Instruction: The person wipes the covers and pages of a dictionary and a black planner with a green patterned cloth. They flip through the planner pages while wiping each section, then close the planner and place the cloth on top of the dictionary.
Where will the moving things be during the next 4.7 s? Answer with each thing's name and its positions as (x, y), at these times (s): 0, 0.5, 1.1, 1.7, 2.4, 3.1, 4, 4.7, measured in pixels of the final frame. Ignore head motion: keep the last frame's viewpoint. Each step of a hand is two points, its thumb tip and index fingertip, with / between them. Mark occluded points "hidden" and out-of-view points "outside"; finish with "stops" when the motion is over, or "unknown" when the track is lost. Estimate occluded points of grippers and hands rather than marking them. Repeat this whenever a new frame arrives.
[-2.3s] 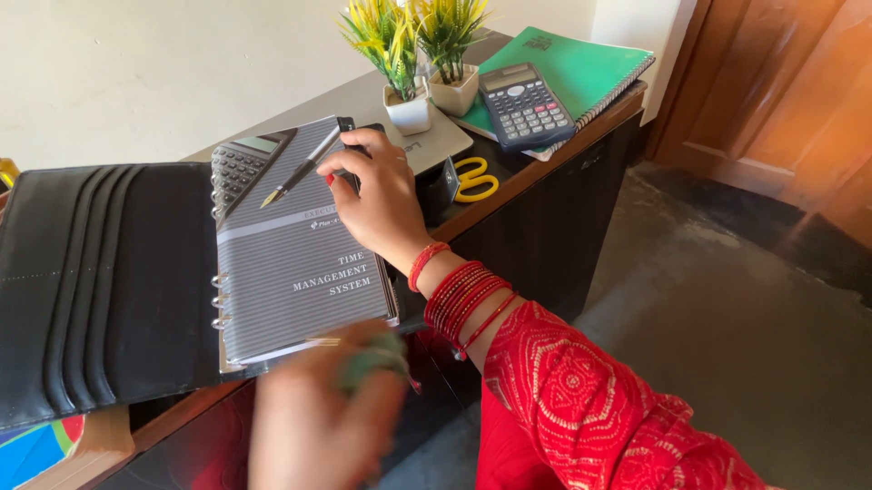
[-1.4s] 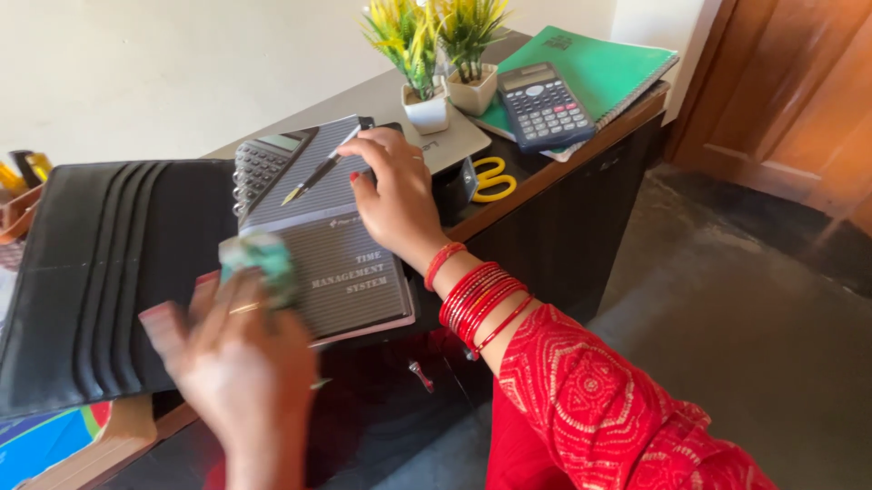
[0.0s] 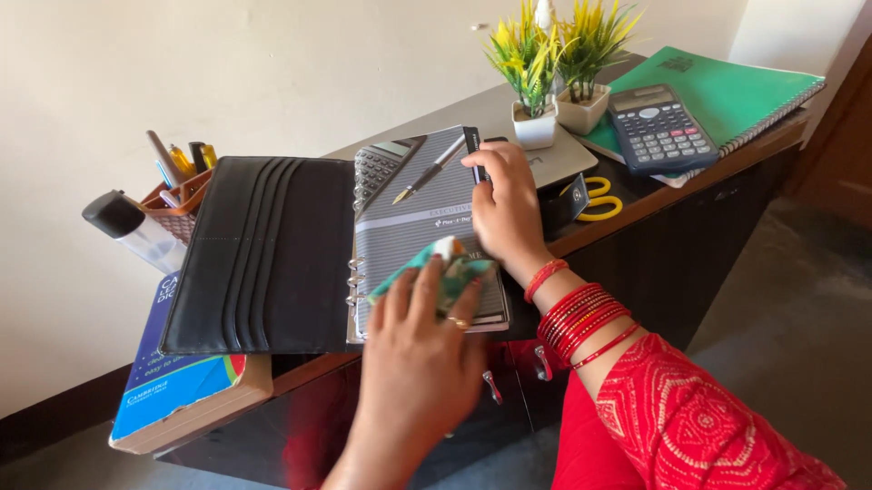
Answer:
green patterned cloth: (439, 272) (377, 333) hidden hidden (402, 333) (360, 356) (416, 342) (375, 326)
left hand: (459, 338)/(476, 278) (384, 325)/(324, 255) (519, 375)/(488, 314) (518, 326)/(462, 279) (437, 300)/(432, 305) (340, 294)/(346, 288) (428, 303)/(433, 293) (392, 293)/(369, 276)
right hand: (491, 186)/(468, 165) (490, 184)/(466, 173) (490, 185)/(456, 174) (489, 181)/(464, 174) (472, 167)/(467, 140) (465, 174)/(465, 135) stops

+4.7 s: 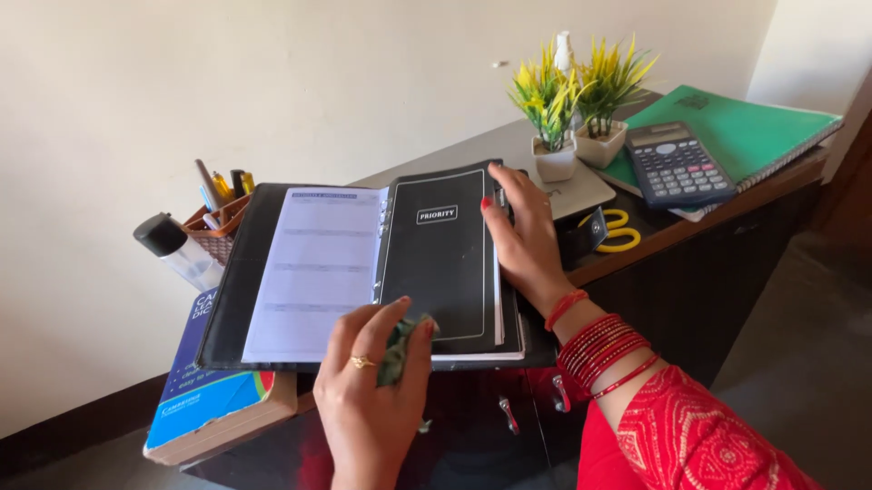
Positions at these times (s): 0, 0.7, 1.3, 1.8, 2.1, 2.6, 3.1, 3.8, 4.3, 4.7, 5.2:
green patterned cloth: (398, 351) (423, 231) (416, 274) (413, 225) (478, 221) (464, 328) (396, 368) (438, 389) (497, 376) (462, 358) (390, 306)
left hand: (414, 320)/(394, 303) (434, 262)/(435, 249) (423, 274)/(424, 240) (427, 225)/(415, 198) (482, 199)/(491, 177) (475, 320)/(487, 297) (416, 373)/(404, 338) (449, 295)/(447, 287) (491, 282)/(494, 279) (448, 270)/(452, 266) (388, 319)/(390, 311)
right hand: (490, 204)/(492, 168) (505, 218)/(471, 188) (498, 215)/(480, 186) (502, 216)/(486, 170) (501, 216)/(491, 165) (498, 207)/(484, 176) (495, 209)/(475, 190) (508, 220)/(467, 194) (509, 218)/(467, 196) (509, 216)/(466, 195) (505, 216)/(467, 205)

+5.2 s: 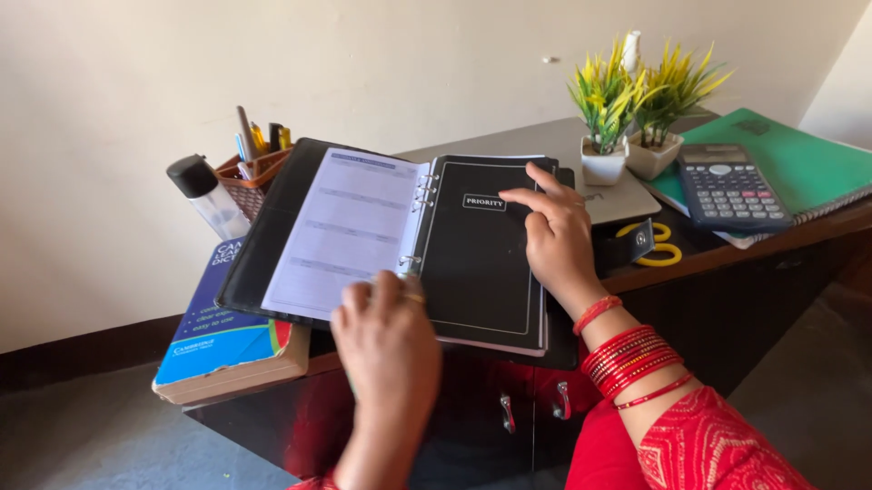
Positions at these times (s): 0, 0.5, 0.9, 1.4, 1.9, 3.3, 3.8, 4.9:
green patterned cloth: (413, 286) (439, 366) (444, 355) (441, 348) (444, 361) (421, 408) (495, 345) (413, 353)
left hand: (409, 298)/(412, 291) (430, 282)/(428, 277) (451, 265)/(445, 251) (444, 257)/(440, 245) (447, 273)/(441, 257) (455, 313)/(428, 344) (524, 352)/(505, 315) (450, 324)/(433, 298)
right hand: (541, 215)/(503, 197) (543, 216)/(505, 199) (543, 216)/(503, 195) (542, 217)/(503, 197) (542, 218)/(502, 197) (542, 221)/(507, 202) (540, 221)/(508, 199) (532, 199)/(546, 158)

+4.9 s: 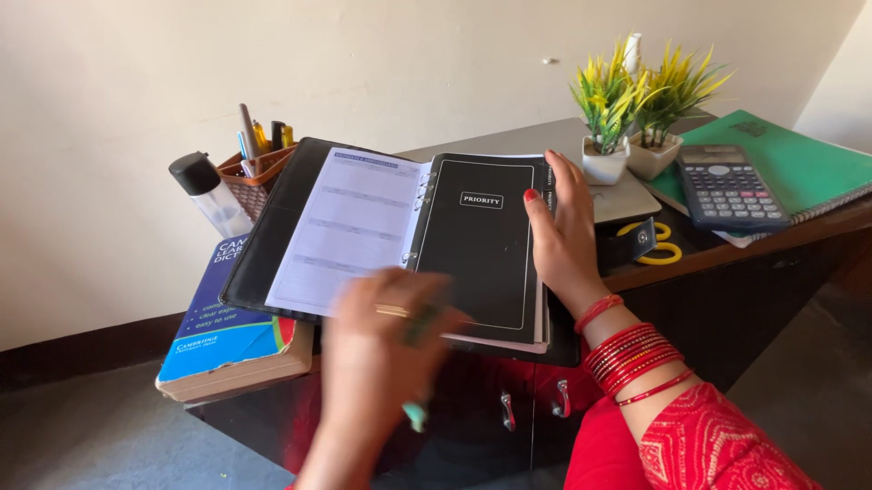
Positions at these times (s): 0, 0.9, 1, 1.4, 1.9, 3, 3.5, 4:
green patterned cloth: (418, 347) (454, 380) (447, 355) (406, 359) (251, 319) (355, 234) (360, 315) (478, 306)
left hand: (455, 319)/(438, 292) (465, 307)/(460, 297) (458, 305)/(449, 271) (418, 287)/(404, 293) (239, 267)/(199, 275) (354, 209)/(357, 191) (357, 291)/(373, 274) (495, 326)/(489, 298)
right hand: (535, 196)/(548, 155) (557, 192)/(552, 158) (557, 190)/(551, 157) (542, 192)/(549, 157) (536, 199)/(539, 164) (543, 216)/(522, 185) (542, 213)/(519, 190) (545, 212)/(521, 196)

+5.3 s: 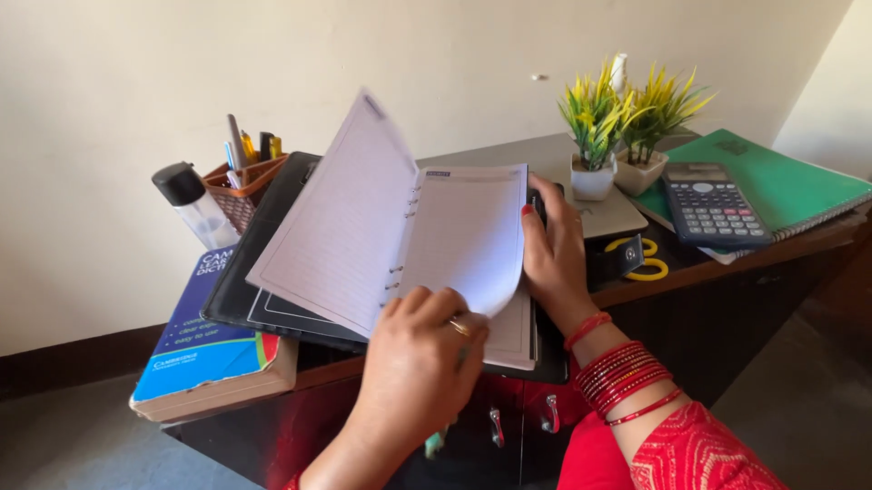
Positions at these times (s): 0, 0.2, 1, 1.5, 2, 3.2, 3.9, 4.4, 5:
green patterned cloth: (439, 429) (433, 370) (445, 361) (460, 381) (346, 354) (249, 344) (426, 383) (264, 347) (455, 402)
left hand: (485, 331)/(483, 328) (468, 321)/(458, 319) (469, 315)/(465, 327) (485, 324)/(483, 325) (350, 313)/(318, 306) (252, 296)/(238, 305) (432, 322)/(442, 314) (260, 300)/(226, 282) (472, 328)/(470, 330)
right hand: (530, 211)/(530, 179) (534, 206)/(534, 176) (529, 213)/(536, 177) (529, 212)/(533, 179) (528, 212)/(530, 179) (523, 218)/(524, 184) (525, 218)/(517, 192) stops

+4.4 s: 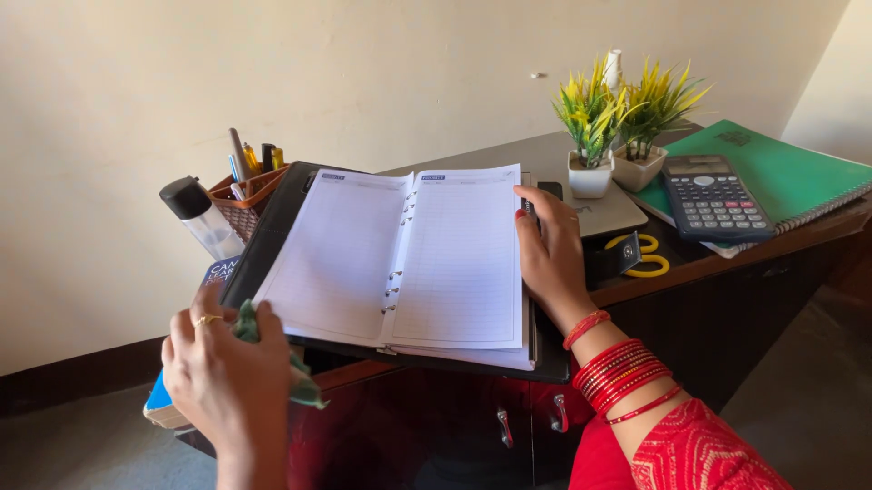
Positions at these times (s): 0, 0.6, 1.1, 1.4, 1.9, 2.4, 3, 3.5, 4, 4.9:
green patterned cloth: (272, 351) (459, 401) (255, 347) (437, 456) (429, 383) (258, 342) (459, 209) (497, 212) (448, 248) (428, 266)
left hand: (267, 306)/(234, 289) (474, 327)/(472, 329) (260, 297)/(234, 293) (499, 362)/(480, 315) (450, 326)/(443, 328) (214, 297)/(191, 313) (464, 218)/(454, 190) (487, 206)/(478, 183) (449, 253)/(445, 224) (437, 261)/(426, 230)
right hand: (524, 216)/(514, 192) (525, 216)/(515, 190) (525, 219)/(518, 188) (524, 219)/(517, 190) (527, 212)/(523, 184) (513, 222)/(517, 187) (526, 230)/(510, 185) stops

